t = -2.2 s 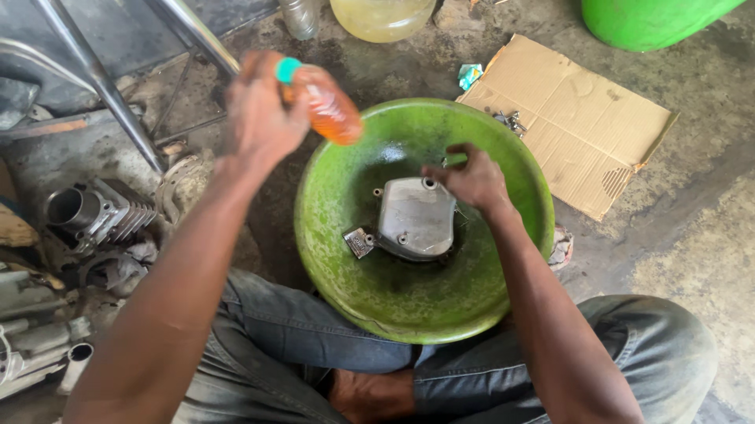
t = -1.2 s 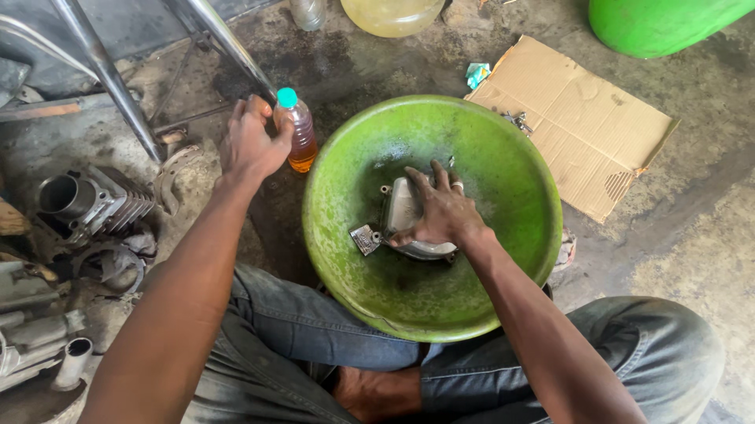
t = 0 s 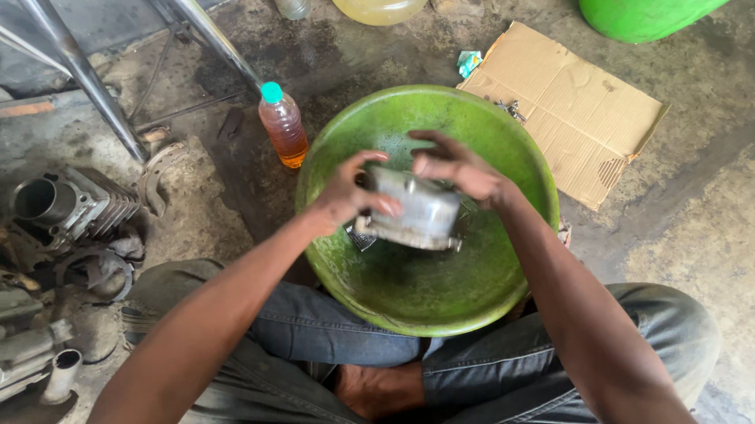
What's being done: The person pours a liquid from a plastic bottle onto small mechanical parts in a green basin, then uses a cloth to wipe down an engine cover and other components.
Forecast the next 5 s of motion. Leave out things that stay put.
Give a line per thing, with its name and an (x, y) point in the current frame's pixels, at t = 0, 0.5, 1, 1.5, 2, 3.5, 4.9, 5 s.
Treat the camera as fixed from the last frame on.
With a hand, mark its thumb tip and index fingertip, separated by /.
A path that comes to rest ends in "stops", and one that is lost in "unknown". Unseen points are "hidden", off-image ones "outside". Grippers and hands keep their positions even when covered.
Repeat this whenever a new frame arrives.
silver metal engine cover: (412, 211) (379, 153) (363, 134) (366, 126) (369, 127) (396, 215) (364, 166) (368, 169)
green plastic basin: (427, 210) (427, 210) (426, 212) (426, 240) (419, 247) stops
small dark scrubbing cloth: (360, 238) (360, 238) (360, 238) (360, 238) (360, 238) (443, 188) (464, 181) (457, 177)
left hand: (395, 216)/(389, 162) (335, 140)/(351, 142) (307, 119)/(338, 119) (308, 108)/(329, 113) (312, 111)/(345, 112) (387, 204)/(383, 190) (343, 177)/(333, 113) (350, 180)/(338, 114)
right hand: (415, 168)/(413, 133) (430, 178)/(423, 160) (446, 160)/(435, 109) (434, 181)/(433, 162) (360, 280)/(347, 236) (437, 207)/(438, 186) (459, 196)/(464, 174) (451, 196)/(453, 181)

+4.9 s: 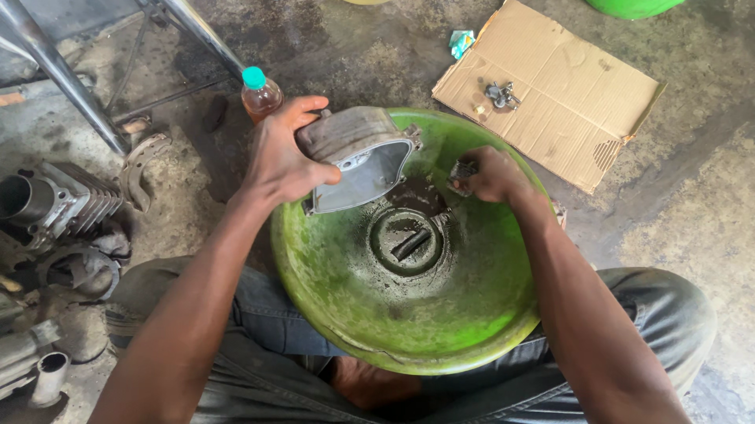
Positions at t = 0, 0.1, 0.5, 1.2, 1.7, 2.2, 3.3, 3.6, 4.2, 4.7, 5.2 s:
silver metal engine cover: (356, 159) (361, 162) (385, 192) (399, 201) (393, 207) (394, 212) (397, 222) (398, 223) (407, 214) (404, 210) (384, 198)
small dark scrubbing cloth: (462, 174) (455, 170) (445, 188) (433, 151) (413, 165) (390, 184) (444, 228) (457, 225) (463, 195) (457, 167) (439, 192)
left hand: (335, 173)/(322, 103) (342, 176)/(327, 104) (371, 209)/(364, 139) (389, 220)/(371, 163) (386, 221)/(371, 167) (395, 220)/(377, 163) (407, 231)/(398, 188) (409, 232)/(402, 188) (401, 234)/(410, 171) (390, 237)/(407, 166) (361, 207)/(361, 140)
right hand: (456, 184)/(461, 161) (448, 184)/(449, 169) (445, 195)/(442, 181) (430, 168)/(432, 158) (416, 190)/(412, 176) (414, 205)/(399, 189) (432, 208)/(407, 188) (434, 206)/(416, 192) (436, 194)/(421, 178) (459, 178)/(445, 167) (438, 204)/(423, 182)

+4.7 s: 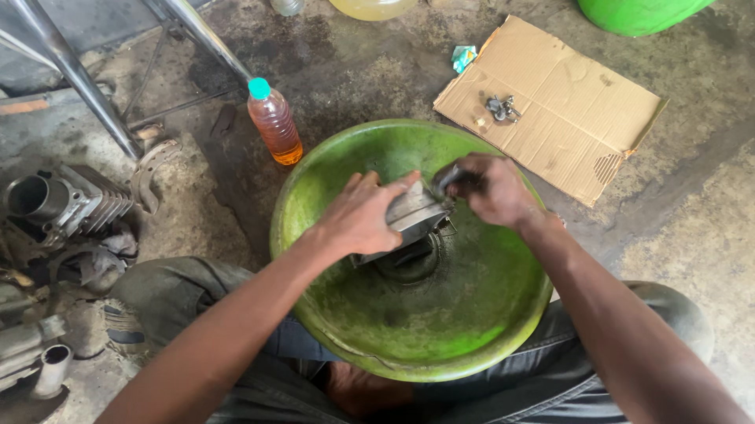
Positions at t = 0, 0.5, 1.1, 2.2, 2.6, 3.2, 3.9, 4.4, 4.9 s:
silver metal engine cover: (405, 220) (385, 208) (388, 228) (407, 230) (407, 228) (410, 224) (388, 227) (387, 233) (396, 221)
small dark scrubbing cloth: (449, 180) (434, 207) (429, 191) (438, 177) (442, 189) (441, 181) (434, 183) (428, 210) (458, 163)
left hand: (390, 246)/(409, 178) (363, 216)/(365, 152) (415, 230)/(378, 163) (434, 219)/(404, 183) (435, 220)/(406, 189) (431, 220)/(410, 185) (396, 219)/(407, 176) (415, 223)/(404, 189) (402, 213)/(404, 177)
right hand: (460, 191)/(446, 179) (440, 216)/(426, 194) (432, 204)/(423, 187) (430, 186)/(439, 184) (439, 196)/(441, 185) (441, 192)/(432, 185) (441, 195)/(431, 182) (430, 225)/(416, 204) (452, 179)/(448, 163)

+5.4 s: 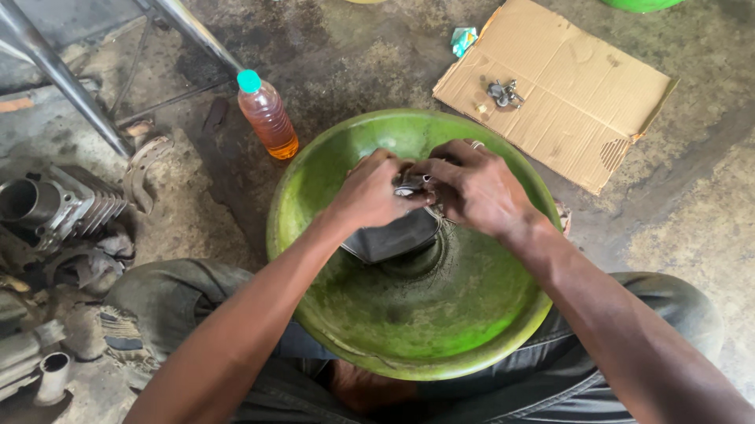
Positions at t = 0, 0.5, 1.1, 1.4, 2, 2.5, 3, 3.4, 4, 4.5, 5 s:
silver metal engine cover: (390, 224) (385, 251) (386, 255) (393, 259) (395, 261) (390, 263) (371, 256) (395, 250) (401, 252) (403, 260) (402, 260)
small dark scrubbing cloth: (414, 183) (420, 198) (417, 193) (423, 191) (408, 192) (448, 177) (422, 202) (430, 160) (397, 186) (423, 173) (394, 196)
left hand: (428, 204)/(413, 174) (432, 231)/(421, 213) (431, 224)/(425, 198) (430, 222)/(405, 206) (423, 220)/(412, 217) (414, 218)/(400, 218) (388, 205)/(363, 206) (393, 216)/(397, 205) (383, 221)/(399, 204) (378, 221)/(392, 189) (377, 223)/(403, 192)
right hand: (439, 195)/(413, 167) (432, 207)/(411, 188) (429, 201)/(416, 185) (437, 194)/(425, 179) (422, 190)/(409, 184) (455, 186)/(441, 175) (438, 207)/(421, 190) (426, 174)/(419, 159) (417, 190)/(393, 177) (428, 174)/(412, 166) (419, 206)/(392, 186)

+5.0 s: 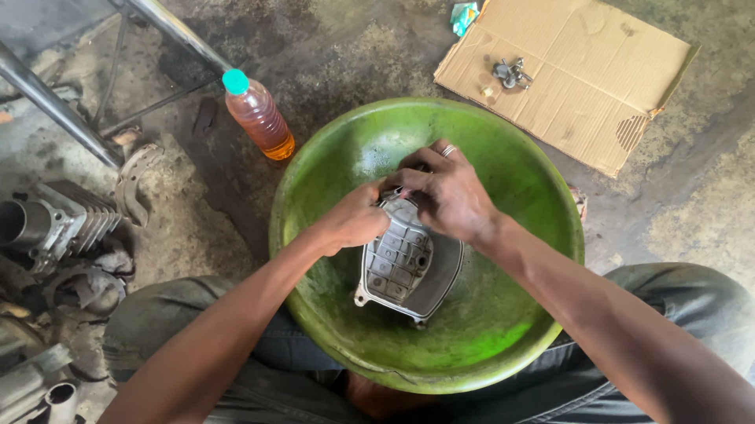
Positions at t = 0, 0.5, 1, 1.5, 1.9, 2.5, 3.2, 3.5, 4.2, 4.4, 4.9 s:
silver metal engine cover: (408, 258) (411, 255) (403, 263) (402, 263) (403, 265) (400, 267) (400, 265) (405, 264) (415, 269) (420, 268) (413, 270)
small dark scrubbing cloth: (394, 192) (395, 186) (417, 192) (413, 186) (434, 199) (434, 185) (403, 199) (403, 198) (410, 207) (399, 204) (409, 206)
left hand: (379, 222)/(404, 186) (380, 223)/(390, 217) (375, 220)/(374, 227) (369, 224)/(369, 228) (370, 229)/(374, 227) (388, 187)/(380, 196) (371, 180)/(364, 197) (376, 161)/(385, 180) (377, 242)/(391, 219) (384, 241)/(396, 222) (374, 241)/(389, 216)
right hand: (421, 200)/(392, 182) (427, 192)/(402, 177) (442, 200)/(423, 186) (430, 195)/(419, 191) (432, 203)/(431, 195) (431, 191)/(428, 186) (405, 208)/(400, 201) (397, 207)/(394, 192) (404, 214)/(401, 203) (399, 212)/(392, 197) (404, 214)/(400, 200)

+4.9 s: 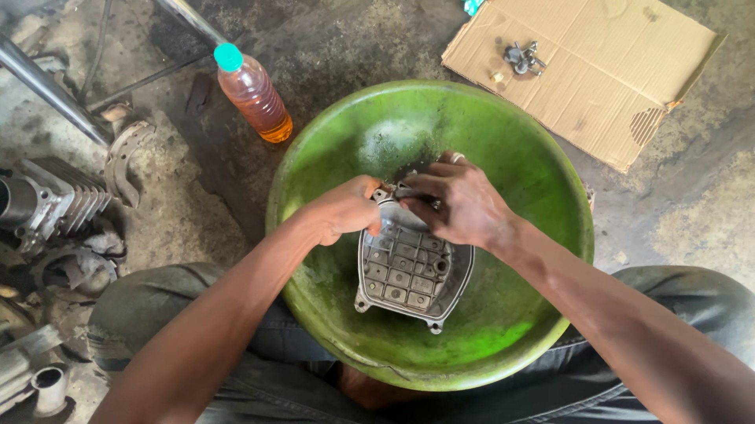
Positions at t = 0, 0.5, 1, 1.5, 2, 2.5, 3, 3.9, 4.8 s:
small dark scrubbing cloth: (412, 194) (445, 169) (442, 176) (399, 193) (401, 189) (401, 190) (396, 191) (419, 186) (398, 187)
left hand: (374, 229)/(390, 204) (403, 220)/(391, 189) (401, 202)/(395, 208) (394, 226)/(405, 198) (398, 210)/(404, 205) (411, 212)/(405, 207) (408, 215)/(408, 209) (380, 219)/(404, 206) (393, 214)/(402, 176)
right hand: (406, 203)/(402, 188) (442, 179)/(443, 169) (436, 182)/(437, 173) (409, 199)/(398, 187) (419, 192)/(404, 189) (421, 194)/(404, 185) (422, 197)/(401, 180) (427, 187)/(417, 178) (402, 199)/(394, 179)

